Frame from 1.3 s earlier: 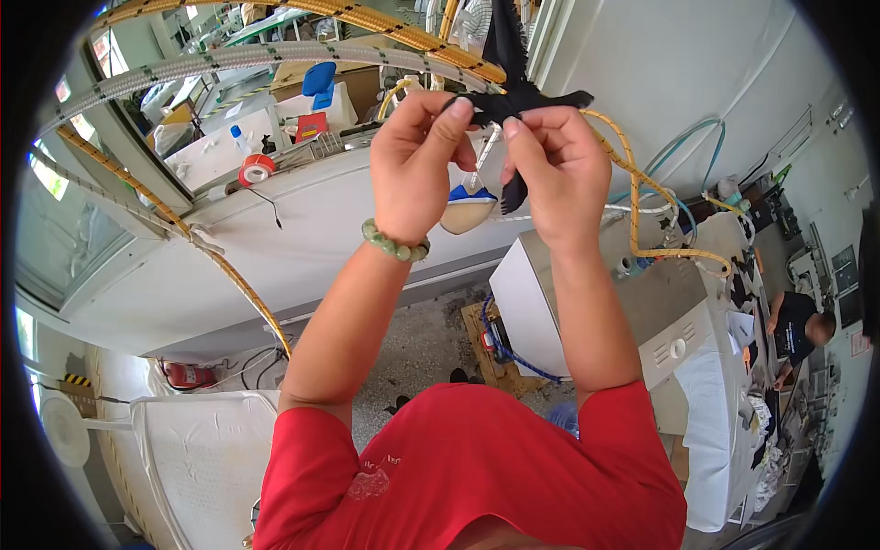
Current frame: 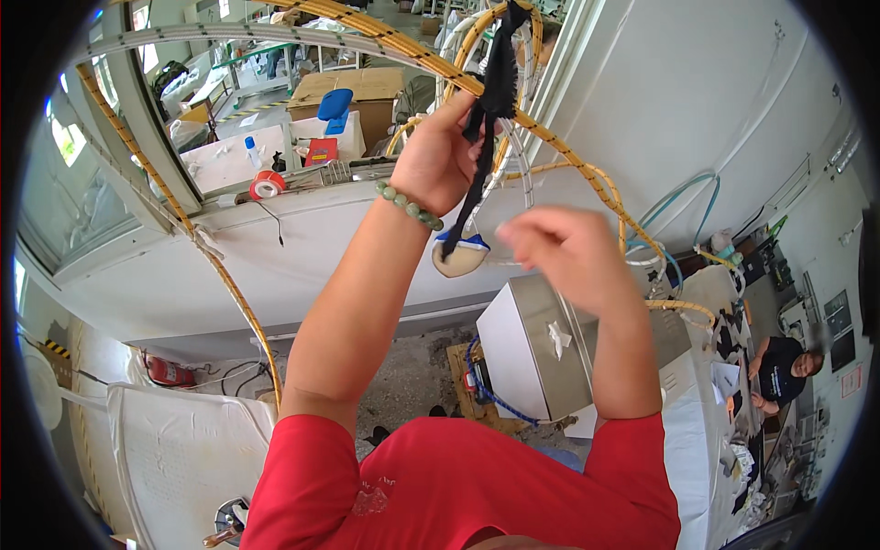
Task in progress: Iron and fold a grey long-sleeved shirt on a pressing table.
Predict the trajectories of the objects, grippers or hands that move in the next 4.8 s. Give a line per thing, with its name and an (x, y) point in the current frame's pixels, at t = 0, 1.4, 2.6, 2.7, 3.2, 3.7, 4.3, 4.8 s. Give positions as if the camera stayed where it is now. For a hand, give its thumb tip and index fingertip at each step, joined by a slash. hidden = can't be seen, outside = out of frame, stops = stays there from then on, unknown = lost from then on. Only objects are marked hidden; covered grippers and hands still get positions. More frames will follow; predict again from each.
black fabric strip: (495, 110) (506, 100) (500, 112) (497, 114) (499, 112) (498, 147) (499, 167) (479, 174)
white braided hose with green flecks: (296, 36) (333, 14) (316, 61) (317, 63) (320, 44) (341, 59) (352, 57) (349, 62)
left hand: (467, 93)/(481, 102) (485, 96)/(483, 111) (474, 116)/(488, 129) (470, 117)/(485, 128) (472, 114)/(479, 125) (471, 126)/(473, 148) (490, 131)/(499, 144) (486, 123)/(497, 139)
right hand: (510, 231)/(514, 241) outside/(547, 21) (506, 82)/(497, 101) (499, 80)/(495, 101) (508, 67)/(524, 95) (498, 169)/(521, 166) (489, 305)/(503, 306) (459, 328)/(478, 310)

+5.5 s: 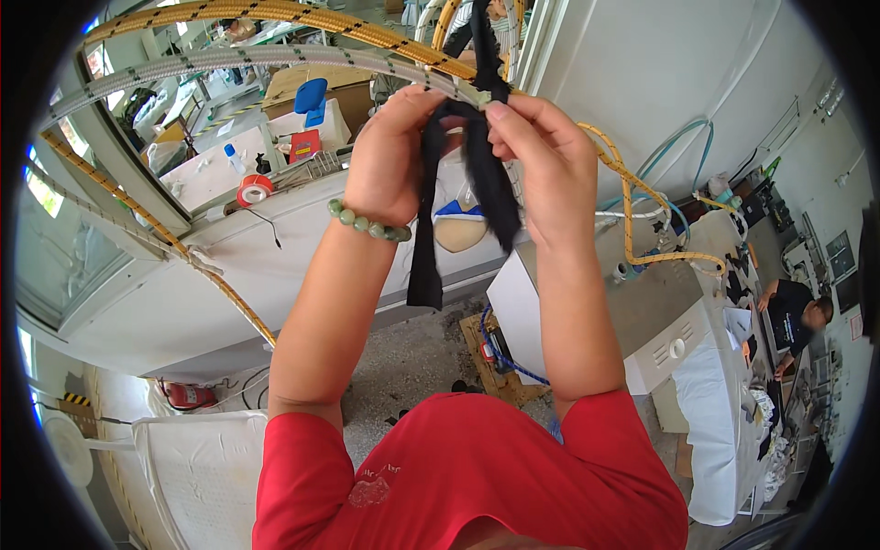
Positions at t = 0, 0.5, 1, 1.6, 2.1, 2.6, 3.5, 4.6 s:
black fabric strip: (474, 121) (502, 90) (506, 85) (517, 85) (513, 82) (498, 116) (478, 131) (502, 141)
white braided hose with green flecks: (303, 55) (268, 275) (268, 275) (268, 275) (268, 275) (268, 275) (366, 100) (259, 85)
left hand: (437, 86)/(442, 88) (410, 104)/(434, 112) (358, 170)/(381, 158) (423, 180)/(429, 154) (481, 172)/(478, 153) (427, 195)/(431, 183) (446, 136)/(436, 152) (406, 175)/(416, 178)
right hand: (499, 106)/(491, 106) (534, 121)/(507, 117) (542, 233)/(551, 174) (557, 58)/(536, 61) (472, 107)/(494, 119) (475, 188)/(478, 172) (451, 238)/(430, 227) (447, 164)/(433, 138)

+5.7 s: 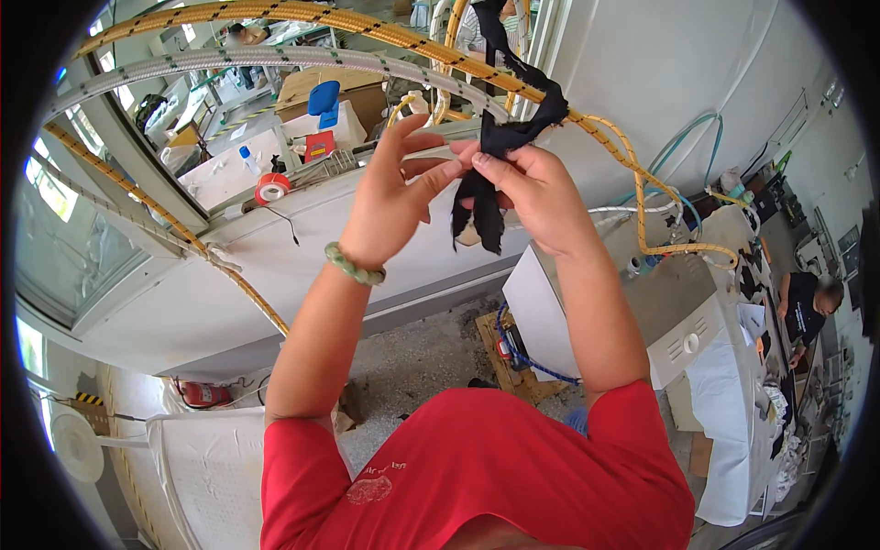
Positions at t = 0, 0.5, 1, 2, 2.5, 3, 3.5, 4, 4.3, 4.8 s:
black fabric strip: (502, 137) (493, 150) (495, 148) (502, 159) (486, 153) (467, 148) (462, 158) (464, 157) (469, 155) (480, 155)
white braided hose with green flecks: (296, 56) (315, 63) (303, 72) (293, 102) stops
left hand: (453, 166)/(427, 119) (434, 176)/(432, 179) (421, 161)/(424, 168) (469, 190)/(475, 165) (469, 168)/(460, 154) (441, 170)/(453, 150) (436, 184)/(451, 173) (434, 182)/(431, 175) (444, 188)/(436, 184) (437, 183)/(434, 179)
right hand: (480, 154)/(462, 158) (484, 168)/(464, 166) (480, 177)/(459, 168) (483, 202)/(474, 198) (484, 203)/(474, 202) (460, 210)/(462, 201) (478, 199)/(471, 175) (479, 170)/(466, 151) (488, 153)/(478, 146) (500, 148)/(499, 153)

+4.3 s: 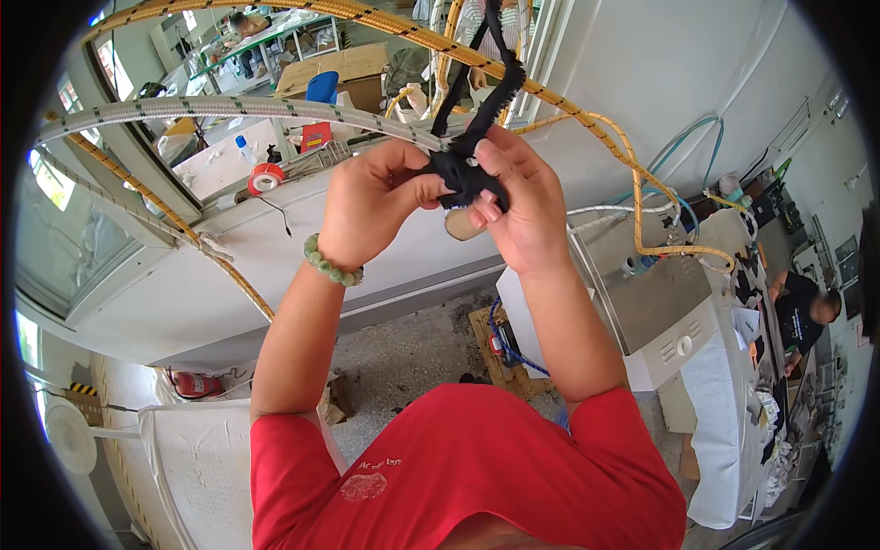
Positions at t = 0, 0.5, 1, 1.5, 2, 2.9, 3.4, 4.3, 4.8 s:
black fabric strip: (465, 148) (476, 149) (470, 155) (462, 152) (493, 87) (509, 79) (504, 79) (488, 102) (488, 99)
left hand: (439, 182)/(430, 177) (431, 176)/(428, 172) (432, 169)/(415, 165) (424, 158)/(371, 170) (376, 155)/(350, 176) (353, 101)/(364, 146) (463, 160)/(426, 174) (442, 153)/(491, 121) (430, 121)/(460, 92)
right hand: (484, 147)/(475, 139) (497, 142)/(496, 147) (522, 158)/(514, 150) (479, 187)/(478, 158) (514, 106)/(525, 84) (545, 81)/(550, 47) (574, 71)/(571, 59) (545, 149)/(526, 113) (547, 124)/(531, 114)

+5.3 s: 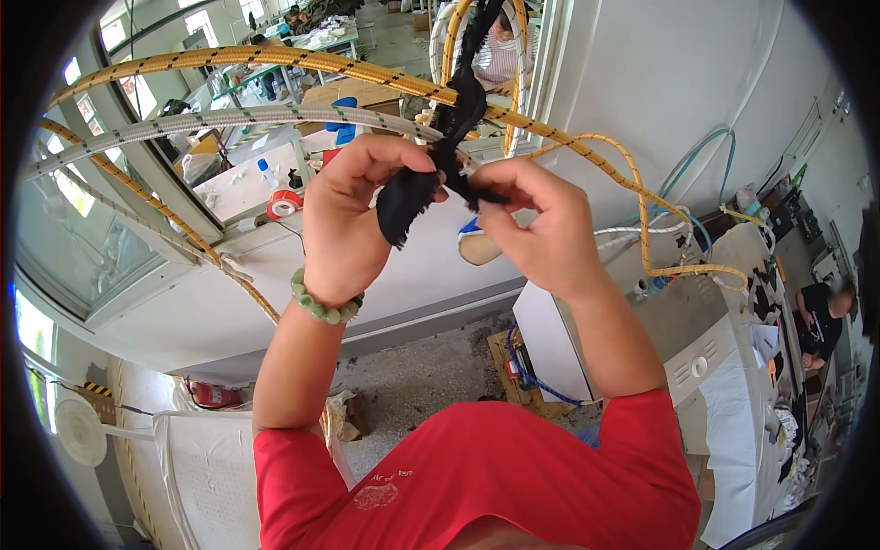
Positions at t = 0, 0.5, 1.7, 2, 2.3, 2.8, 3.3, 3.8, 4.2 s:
black fabric strip: (448, 144) (457, 145) (453, 150) (461, 150) (460, 154) (475, 139) (461, 132) (476, 126) (477, 131)
left hand: (427, 183)/(421, 164) (437, 186)/(427, 178) (427, 185)/(430, 154) (441, 182)/(437, 154) (447, 179)/(434, 162) (425, 187)/(413, 171) (423, 181)/(411, 152) (445, 157)/(445, 114) (450, 163)/(454, 123)
right hand: (489, 208)/(478, 179) (484, 190)/(479, 161) (472, 200)/(464, 165) (467, 191)/(467, 164) (488, 163)/(489, 151) (560, 86)/(548, 95) (532, 130)/(524, 138) (469, 82)/(475, 89) (492, 43)/(498, 54)

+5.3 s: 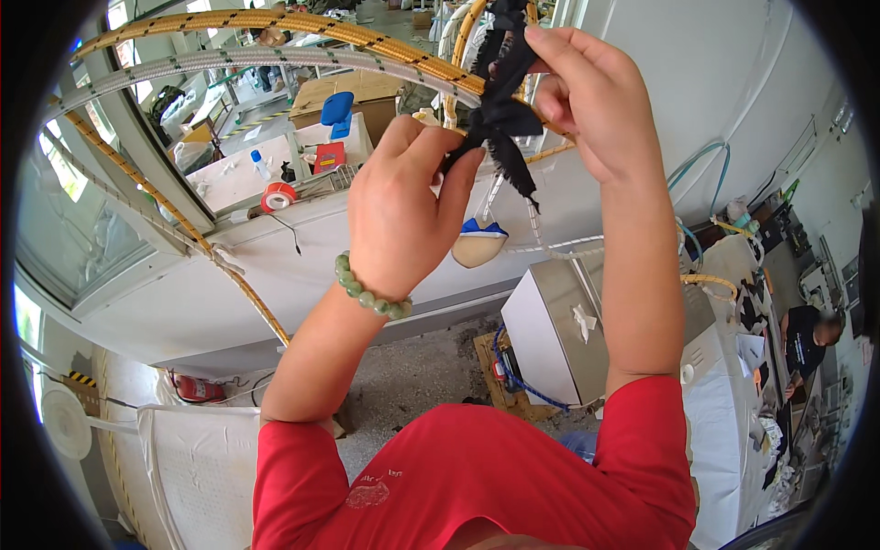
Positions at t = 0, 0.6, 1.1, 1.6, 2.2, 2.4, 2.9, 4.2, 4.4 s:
black fabric strip: (495, 117) (534, 92) (532, 95) (522, 92) (456, 137) (458, 136) (470, 168) stops
left hand: (477, 156)/(453, 151) (514, 133)/(492, 142) (483, 111)/(484, 161) (497, 144)/(482, 196) (437, 191)/(426, 213) (435, 218)/(426, 244) (448, 179)/(449, 166) (456, 171)/(459, 177) (458, 169)/(457, 173)
right hand: (531, 34)/(523, 55) (521, 23)/(508, 28) (519, 20)/(509, 16) outside (464, 175)/(475, 160) (455, 166)/(465, 154) (467, 230)/(453, 243) (482, 171)/(487, 150) (482, 184)/(485, 153)

